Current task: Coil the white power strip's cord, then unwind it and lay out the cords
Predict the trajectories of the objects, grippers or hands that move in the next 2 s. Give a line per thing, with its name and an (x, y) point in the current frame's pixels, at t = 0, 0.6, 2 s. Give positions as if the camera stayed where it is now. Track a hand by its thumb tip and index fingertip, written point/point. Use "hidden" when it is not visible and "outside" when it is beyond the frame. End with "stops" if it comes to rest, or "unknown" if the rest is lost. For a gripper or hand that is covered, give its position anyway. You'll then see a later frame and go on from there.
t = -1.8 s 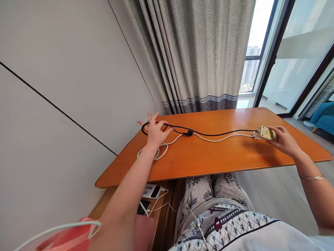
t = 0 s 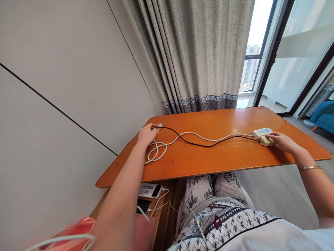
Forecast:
cream power strip with black cord: (267, 141) (274, 139) (243, 144)
white power strip with white cord: (262, 132) (262, 132) (239, 134)
left hand: (155, 130)/(158, 127) (195, 149)/(201, 136) (189, 118)/(188, 120)
right hand: (276, 144)/(265, 136) (212, 148)/(210, 136) (192, 52)/(190, 64)

